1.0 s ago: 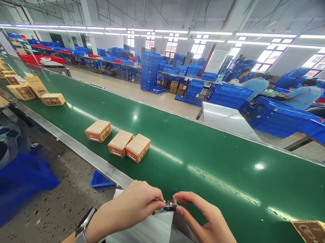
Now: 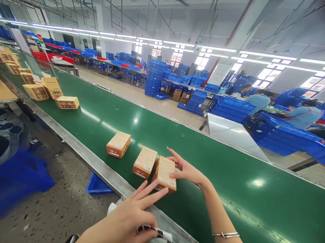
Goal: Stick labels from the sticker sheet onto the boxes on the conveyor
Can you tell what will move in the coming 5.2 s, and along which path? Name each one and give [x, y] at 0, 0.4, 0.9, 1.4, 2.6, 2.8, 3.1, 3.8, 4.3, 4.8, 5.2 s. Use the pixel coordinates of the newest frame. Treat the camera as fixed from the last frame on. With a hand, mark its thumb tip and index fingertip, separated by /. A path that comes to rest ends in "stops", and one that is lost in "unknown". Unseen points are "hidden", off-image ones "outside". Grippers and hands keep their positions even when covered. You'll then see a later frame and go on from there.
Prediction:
white sticker sheet: [152, 234] [157, 237] outside outside outside outside outside outside outside outside outside
tan and brown box: [165, 174] [175, 190] [186, 196] [196, 202] [245, 228] stops
tan and brown box: [145, 162] [145, 162] [145, 162] [145, 162] [145, 162] [145, 162] [206, 202] [225, 213] [242, 222] outside outside
left hand: [155, 232]/[154, 237] [173, 241]/[167, 240] outside outside [181, 240]/outside outside outside outside outside outside outside
right hand: [168, 175]/[165, 149] [190, 178]/[186, 178] [194, 189]/[192, 194] [202, 193]/[211, 195] outside [234, 223]/[231, 227] [223, 196]/[224, 205] [239, 209]/[239, 217] [256, 215]/[263, 214] outside/[210, 241] outside

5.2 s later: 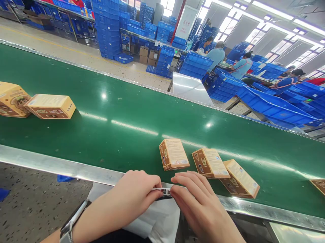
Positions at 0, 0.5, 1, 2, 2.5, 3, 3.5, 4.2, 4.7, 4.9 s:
white sticker sheet: [161, 211] [172, 201] [180, 203] [145, 198] [138, 206] [134, 201] [124, 197] [138, 201] [158, 203] [162, 206]
tan and brown box: [174, 154] [183, 155] [190, 156] [214, 172] [214, 172] [214, 172] hidden hidden hidden hidden
tan and brown box: [51, 107] [51, 107] [51, 107] [51, 107] [51, 107] [51, 107] [51, 107] [139, 138] [147, 160] [152, 161]
left hand: [158, 188]/[153, 199] [176, 192]/[172, 192] [181, 193]/[178, 193] [146, 182]/[139, 193] [140, 184]/[133, 200] [138, 180]/[127, 193] [123, 176]/[111, 190] [127, 202]/[125, 214] [150, 194]/[149, 201] [154, 195]/[153, 202]
right hand: [179, 191]/[169, 196] [192, 146]/[189, 149] [196, 148]/[198, 151] [162, 181]/[156, 172] [156, 179]/[155, 186] [152, 177]/[147, 178] [144, 160]/[144, 165] [147, 146]/[153, 118] [171, 145]/[168, 147] [167, 148]/[166, 152]

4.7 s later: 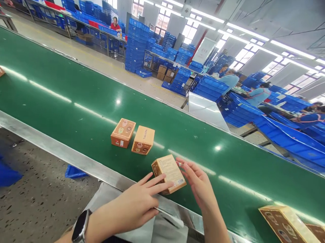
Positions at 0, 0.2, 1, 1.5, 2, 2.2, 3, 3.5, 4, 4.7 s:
white sticker sheet: [165, 224] [169, 229] [178, 237] [168, 230] [159, 226] [159, 226] outside [180, 226] [183, 233] [166, 234]
tan and brown box: [169, 174] [174, 176] [191, 185] [307, 239] stops
tan and brown box: [143, 140] [143, 140] [143, 140] [168, 152] [174, 167] [174, 167] [191, 171] [203, 175] [212, 179] [258, 204]
tan and brown box: [123, 133] [123, 133] [123, 133] [123, 133] [123, 133] [123, 133] [123, 133] [123, 133] [123, 133] [189, 170]
left hand: [157, 211]/[155, 219] [161, 213]/[159, 222] [177, 225]/[170, 226] [159, 229]/[151, 233] [154, 213]/[153, 212] [160, 212]/[156, 213] [165, 228]/[166, 237] [179, 213]/[178, 221] [190, 218]/[186, 223] [157, 224]/[159, 225]
right hand: [185, 163]/[180, 164] [181, 165]/[178, 169] [195, 164]/[198, 165] [169, 156]/[171, 141] [179, 169]/[176, 163] [169, 206]/[166, 202] [204, 168]/[199, 167] [208, 169]/[203, 168] [215, 172]/[220, 175] [183, 178]/[177, 144]

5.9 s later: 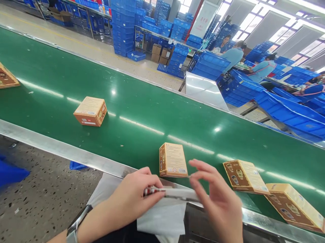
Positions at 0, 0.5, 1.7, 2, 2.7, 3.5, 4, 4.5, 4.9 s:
white sticker sheet: [165, 209] [172, 208] [158, 205] [154, 203] [150, 204] [163, 206] [166, 208] [154, 202] [151, 197]
tan and brown box: [173, 160] [184, 163] [263, 197] [263, 197] [263, 197] [263, 197] [263, 197] [263, 197] hidden
tan and brown box: [91, 111] [91, 111] [91, 111] [91, 111] [144, 138] [161, 156] [171, 159] [184, 164] [184, 164]
left hand: [163, 192]/[163, 198] [172, 196]/[170, 202] [158, 184]/[154, 191] [161, 182]/[155, 191] [154, 203]/[148, 202] [158, 192]/[153, 192] [165, 198]/[159, 197] [161, 181]/[157, 185] [159, 177]/[145, 189]
right hand: [190, 174]/[188, 178] [193, 155]/[189, 156] [168, 182]/[162, 178] [169, 181]/[162, 182] [144, 137]/[146, 115] [169, 147]/[168, 151] [179, 144]/[185, 143] [167, 184]/[162, 175] [170, 179]/[165, 173]

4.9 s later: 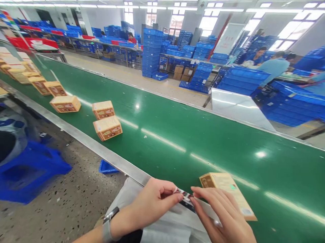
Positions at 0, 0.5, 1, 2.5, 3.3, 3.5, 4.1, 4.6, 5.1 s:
white sticker sheet: [175, 216] [165, 206] [129, 197] [158, 207] [165, 208] [164, 206] [164, 203] [155, 211] [162, 216]
tan and brown box: [108, 128] [108, 128] [135, 137] [164, 154] [184, 163] stops
tan and brown box: [104, 110] [104, 110] [104, 110] [104, 110] [104, 110] [104, 110] [104, 110] [161, 156] [170, 162]
left hand: [184, 195]/[169, 205] [160, 171]/[155, 180] [133, 155]/[127, 164] [168, 182]/[161, 191] [172, 177]/[161, 188] [166, 171]/[159, 185] [158, 166]/[149, 181] [155, 192]/[162, 203] [164, 193]/[166, 206]

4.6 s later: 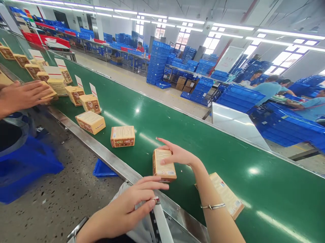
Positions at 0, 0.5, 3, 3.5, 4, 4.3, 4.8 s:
white sticker sheet: [155, 223] [160, 230] outside hidden hidden hidden hidden
tan and brown box: [164, 165] [174, 174] outside stops
tan and brown box: [90, 122] [90, 122] [90, 122] [164, 162] [172, 167] [161, 149] [151, 140]
left hand: [156, 202]/[161, 215] [164, 204]/[164, 218] unknown
right hand: [161, 163]/[156, 139] [185, 166]/[181, 167] unknown

